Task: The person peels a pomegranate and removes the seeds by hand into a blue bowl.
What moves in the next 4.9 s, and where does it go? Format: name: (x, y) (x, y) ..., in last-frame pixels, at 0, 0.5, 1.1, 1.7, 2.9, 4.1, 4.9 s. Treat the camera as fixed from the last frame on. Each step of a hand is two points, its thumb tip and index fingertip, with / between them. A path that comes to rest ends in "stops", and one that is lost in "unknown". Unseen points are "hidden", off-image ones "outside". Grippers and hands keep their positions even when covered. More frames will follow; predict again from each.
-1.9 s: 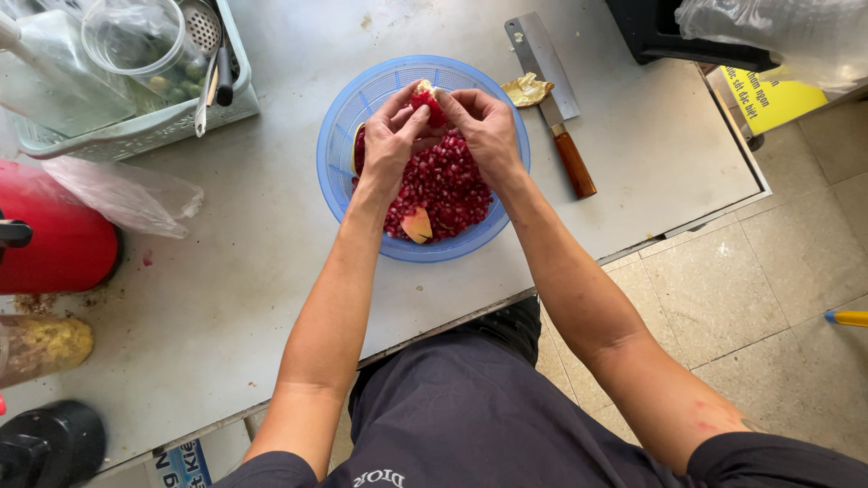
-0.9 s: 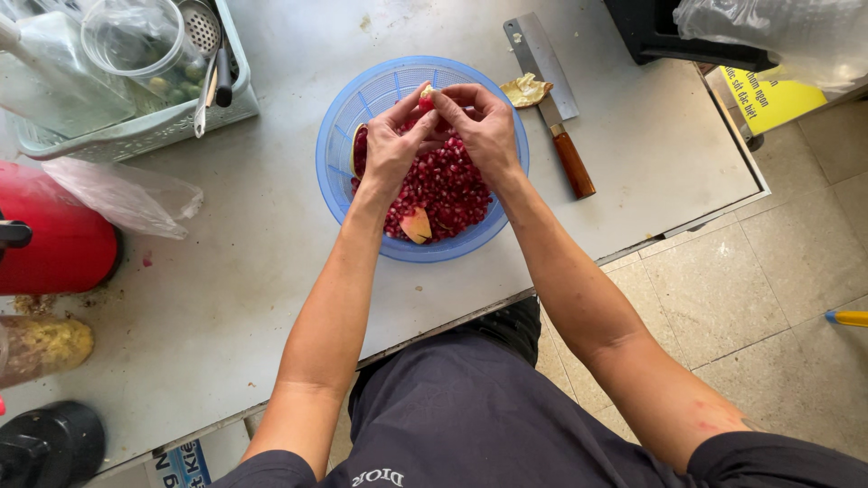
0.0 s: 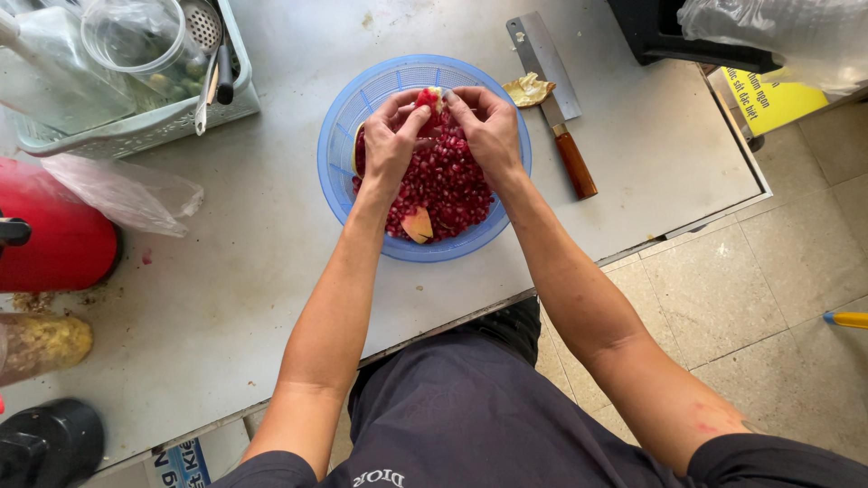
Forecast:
left hand: (427, 107)/(428, 92) (436, 113)/(422, 86) (438, 119)/(421, 73) (432, 118)/(420, 79) (437, 132)/(431, 80) (429, 116)/(430, 92) (423, 109)/(412, 94)
right hand: (449, 93)/(446, 91) (451, 93)/(442, 97) (442, 100)/(438, 104) (446, 94)/(438, 104) (451, 95)/(440, 103) (460, 90)/(440, 102) (434, 104)/(432, 94)

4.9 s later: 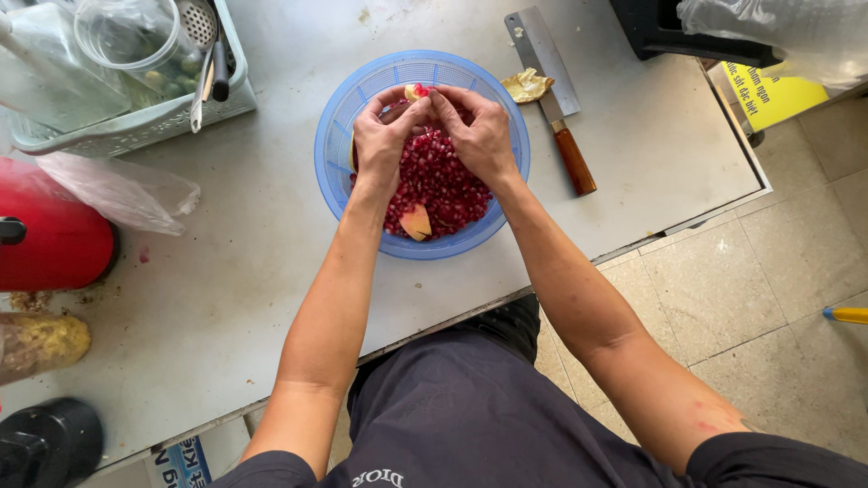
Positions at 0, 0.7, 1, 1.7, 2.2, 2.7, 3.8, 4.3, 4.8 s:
small pomegranate segment: (416, 95) (421, 101) (421, 99) (423, 105) (424, 105) (430, 107) (422, 97) (438, 96) (440, 100)
left hand: (423, 102)/(412, 87) (423, 102)/(426, 95) (423, 99)/(426, 95) (422, 98)/(426, 91) (417, 94)/(427, 95) (420, 101)/(431, 96) (404, 89)/(418, 90) (429, 101)/(437, 87) (434, 108)/(434, 90)
right hand: (434, 98)/(432, 87) (436, 101)/(432, 91) (432, 99)/(431, 86) (442, 94)/(435, 93) (441, 93)/(435, 88) (451, 85)/(439, 88) (438, 102)/(435, 87) (456, 84)/(444, 97) (456, 83)/(445, 97)

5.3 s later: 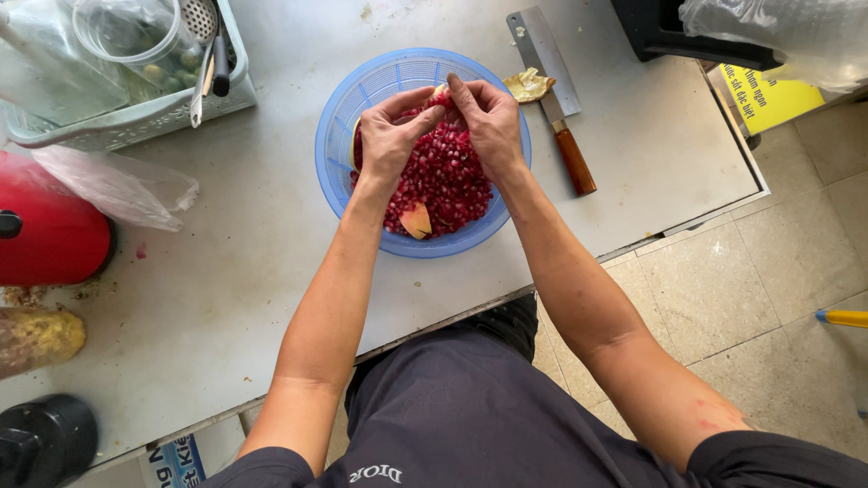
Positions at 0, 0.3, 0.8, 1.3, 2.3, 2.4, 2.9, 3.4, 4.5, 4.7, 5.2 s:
small pomegranate segment: (441, 99) (434, 93) (440, 98) (440, 95) (436, 94) (436, 99) (421, 92) (426, 95) (430, 103) (425, 103) (424, 99)
left hand: (440, 110)/(433, 88) (430, 98)/(432, 82) (429, 99)/(434, 85) (435, 107)/(437, 88) (431, 104)/(438, 86) (431, 104)/(436, 86) (422, 103)/(417, 74) (416, 95)/(422, 87) (412, 100)/(422, 88) (417, 103)/(427, 90) (418, 103)/(428, 82)
right hand: (454, 82)/(447, 96) (446, 88)/(440, 99) (453, 85)/(447, 96) (448, 93)/(448, 88) (442, 96)/(440, 92) (447, 93)/(439, 90) (452, 85)/(442, 80) (444, 92)/(440, 86) (469, 78)/(466, 70) (438, 95)/(435, 94) (439, 95)/(432, 92)

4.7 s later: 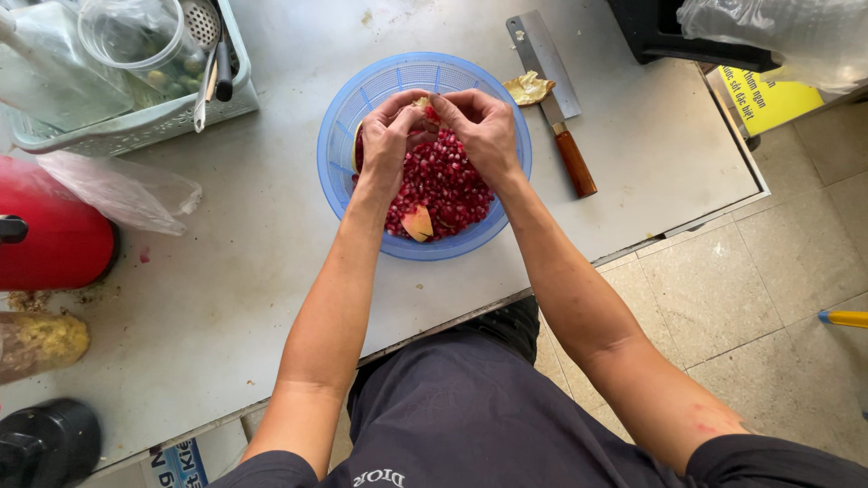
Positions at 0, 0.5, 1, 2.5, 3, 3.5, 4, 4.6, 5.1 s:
small pomegranate segment: (426, 108) (425, 104) (430, 108) (411, 117) (411, 119) (410, 105) (490, 72) (459, 90) (446, 91)
left hand: (418, 108)/(428, 95) (419, 109)/(428, 88) (426, 111)/(433, 86) (435, 104)/(436, 102) (435, 106)/(437, 103) (416, 96)/(422, 96) (521, 68)/(515, 65) (456, 65)/(469, 66) (430, 96)/(437, 86)
right hand: (438, 100)/(436, 100) (439, 100)/(433, 97) (445, 101)/(436, 100) (451, 102)/(440, 96) (448, 101)/(438, 100) (462, 93)/(451, 91) (563, 57)/(554, 76) (465, 117)/(477, 78) (464, 76)/(453, 70)

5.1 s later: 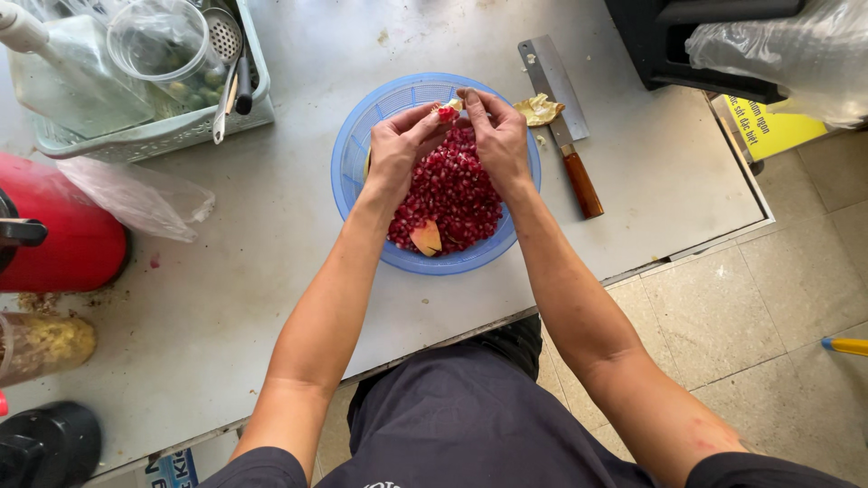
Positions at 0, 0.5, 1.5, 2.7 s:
right hand: (468, 96)/(457, 90) (451, 111)/(446, 111) (448, 112)/(442, 107) (455, 107)/(451, 101)

